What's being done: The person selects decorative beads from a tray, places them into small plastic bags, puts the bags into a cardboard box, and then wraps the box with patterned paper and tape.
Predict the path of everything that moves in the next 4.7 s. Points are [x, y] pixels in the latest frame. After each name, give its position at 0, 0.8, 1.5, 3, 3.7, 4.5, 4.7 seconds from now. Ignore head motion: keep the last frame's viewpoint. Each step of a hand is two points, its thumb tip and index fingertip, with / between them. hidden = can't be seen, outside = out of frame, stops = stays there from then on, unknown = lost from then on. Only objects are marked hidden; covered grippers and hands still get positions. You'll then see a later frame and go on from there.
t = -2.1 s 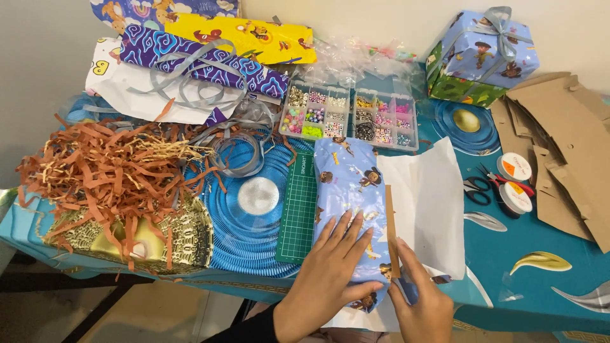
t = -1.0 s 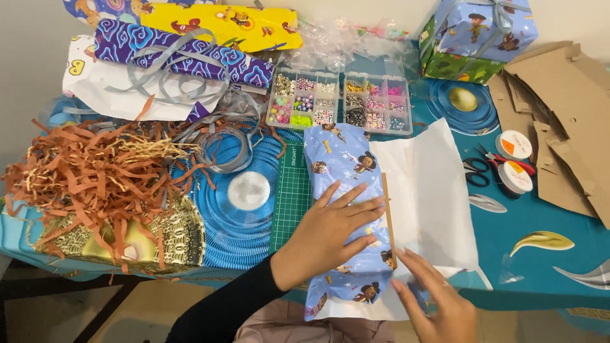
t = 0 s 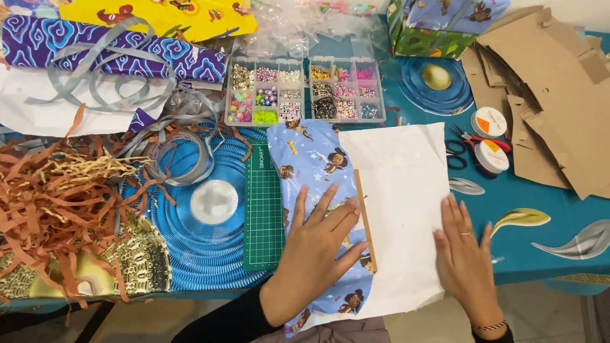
box in blue cartoon wrapping paper: [351, 221] [352, 219] [367, 221] [375, 229] [336, 239] stops
left hand: [366, 245]/[361, 210] [369, 244]/[362, 211] [382, 248]/[377, 218] [379, 250]/[374, 224] [356, 273]/[364, 254] [303, 258]/[315, 208] [291, 212]/[280, 172]
right hand: [433, 229]/[441, 197] [358, 178]/[350, 147] [412, 170]/[410, 141] [438, 121]/[437, 139] [317, 147]/[333, 171] [358, 226]/[353, 179] [349, 239]/[342, 186]

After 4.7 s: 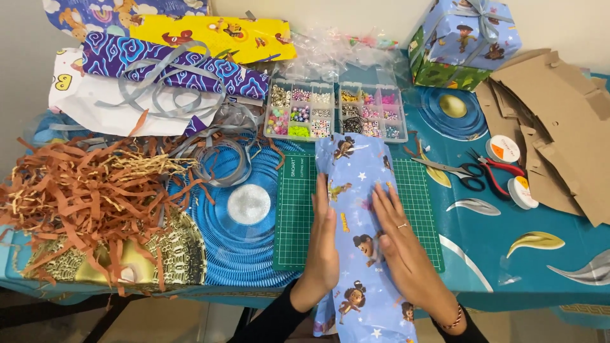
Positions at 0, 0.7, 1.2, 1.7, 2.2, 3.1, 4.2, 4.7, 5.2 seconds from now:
box in blue cartoon wrapping paper: [364, 236] [364, 236] [364, 244] [358, 236] [360, 228] [358, 236] [355, 242] [354, 245] [352, 246]
left hand: [329, 209]/[317, 177] [344, 210]/[316, 169] [341, 216]/[319, 236] [329, 212]/[317, 229] [327, 207]/[317, 230] [320, 204]/[312, 210] [322, 239]/[311, 256] [325, 245]/[310, 261] [321, 241]/[308, 218]
right hand: [380, 236]/[373, 192] [358, 244]/[351, 201] [350, 251]/[350, 201] [330, 276]/[334, 230] [326, 297]/[310, 285] [393, 217]/[389, 177] [381, 224]/[386, 196] [394, 226]/[402, 194] [431, 280]/[409, 278]

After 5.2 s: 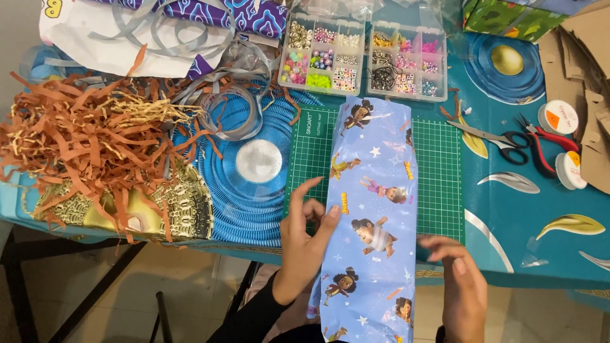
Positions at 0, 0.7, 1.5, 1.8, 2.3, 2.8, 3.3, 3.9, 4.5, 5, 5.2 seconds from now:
box in blue cartoon wrapping paper: [370, 217] [366, 203] [376, 186] [378, 181] [379, 183] [374, 187] [370, 182] [364, 186] [366, 187] [367, 189] [371, 190]
left hand: [335, 210]/[323, 182] [334, 211]/[322, 173] [373, 233]/[385, 227] [392, 231]/[395, 218] [348, 221]/[363, 216] [286, 226]/[299, 220] [230, 212]/[235, 209] [258, 219]/[262, 218] [262, 219]/[264, 230] [355, 241]/[364, 218] [358, 231]/[374, 220]
right hand: [453, 261]/[428, 255] [385, 237]/[402, 183] [399, 247]/[395, 195] [414, 241]/[403, 209] [411, 233]/[386, 220] [417, 226]/[388, 216] [424, 222]/[386, 218] [418, 225]/[385, 218] stops

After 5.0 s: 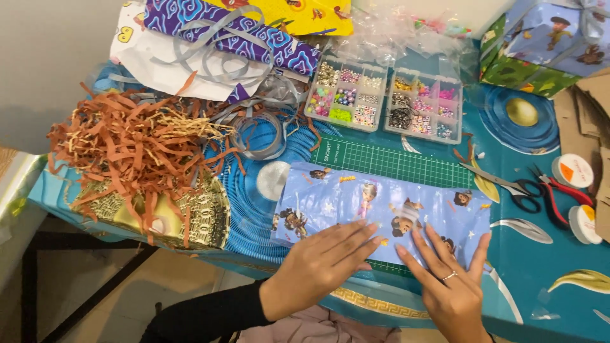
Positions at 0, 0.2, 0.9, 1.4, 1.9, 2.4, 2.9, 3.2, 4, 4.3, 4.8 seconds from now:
box in blue cartoon wrapping paper: [381, 215] [385, 217] [385, 220] [384, 210] [382, 191] [379, 190] [378, 190] [375, 188] [387, 188] stops
black-handled scissors: [510, 188] [510, 188] [510, 188] [513, 187] [560, 192] [474, 167] [473, 169] [444, 156] [440, 154] stops
roll of clear tape: [259, 136] [259, 136] [259, 136] [259, 136] [259, 136] [259, 136] [259, 136] [259, 136] [259, 136] [259, 136] [269, 123]
left hand: [366, 265]/[376, 242] [369, 255]/[386, 246] [367, 254]/[386, 249] [364, 241]/[383, 237] [370, 222]/[382, 216] [374, 219]/[382, 215] [375, 221]/[379, 216] [364, 222]/[376, 217] [286, 211]/[298, 209] [239, 156]/[246, 144] [275, 125]/[264, 136]
right hand: [430, 259]/[399, 246] [429, 261]/[399, 250] [522, 201]/[526, 183] [535, 205]/[544, 195] [577, 215]/[589, 206] [430, 163]/[408, 186] [432, 160]/[406, 181] [404, 156]/[387, 177] [396, 159]/[381, 179] [394, 160]/[380, 178] [389, 163]/[375, 181]

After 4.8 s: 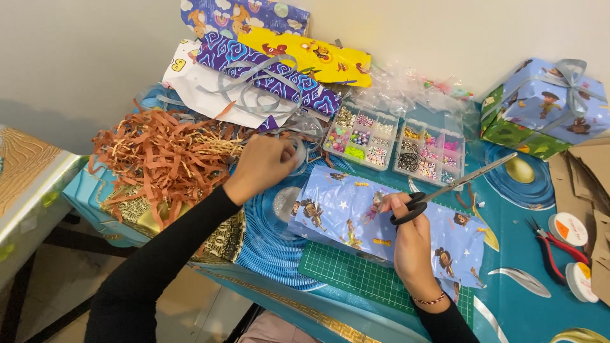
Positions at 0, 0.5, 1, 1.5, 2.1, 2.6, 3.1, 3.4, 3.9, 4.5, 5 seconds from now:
black-handled scissors: [437, 194] [441, 208] outside outside outside outside outside outside outside outside outside
roll of clear tape: [289, 153] [292, 73] [484, 131] [569, 223] outside outside outside outside outside outside outside
left hand: [295, 155]/[284, 164] [282, 74]/[290, 77] [481, 167]/[507, 114] [507, 259]/[605, 211] [589, 264]/[581, 264] outside/[571, 264] outside/[573, 274] outside/[559, 258] outside/[572, 280] [592, 222]/[587, 234] [574, 211]/[588, 225]
right hand: [395, 199]/[381, 214] [393, 206]/[377, 212] [609, 205]/[599, 148] outside/[600, 166] outside outside outside outside outside outside outside

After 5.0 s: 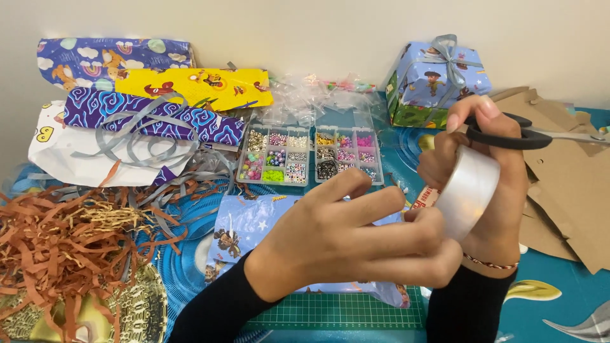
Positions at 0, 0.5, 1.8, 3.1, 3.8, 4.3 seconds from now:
black-handled scissors: [536, 135] [519, 127] [450, 121] [386, 140] [375, 140] [327, 156]
roll of clear tape: [459, 195] [442, 193] [385, 196] [353, 235] [337, 231] [332, 272]
left hand: [424, 228]/[439, 243] [426, 219]/[418, 209] [365, 183]/[366, 205] [364, 282]/[334, 253] [352, 272]/[323, 266] [311, 266]/[282, 280]
right hand: [482, 107]/[453, 132] [464, 101]/[442, 129] [407, 112]/[382, 138] [339, 143]/[338, 168] [328, 147]/[326, 174] [292, 184]/[290, 203]

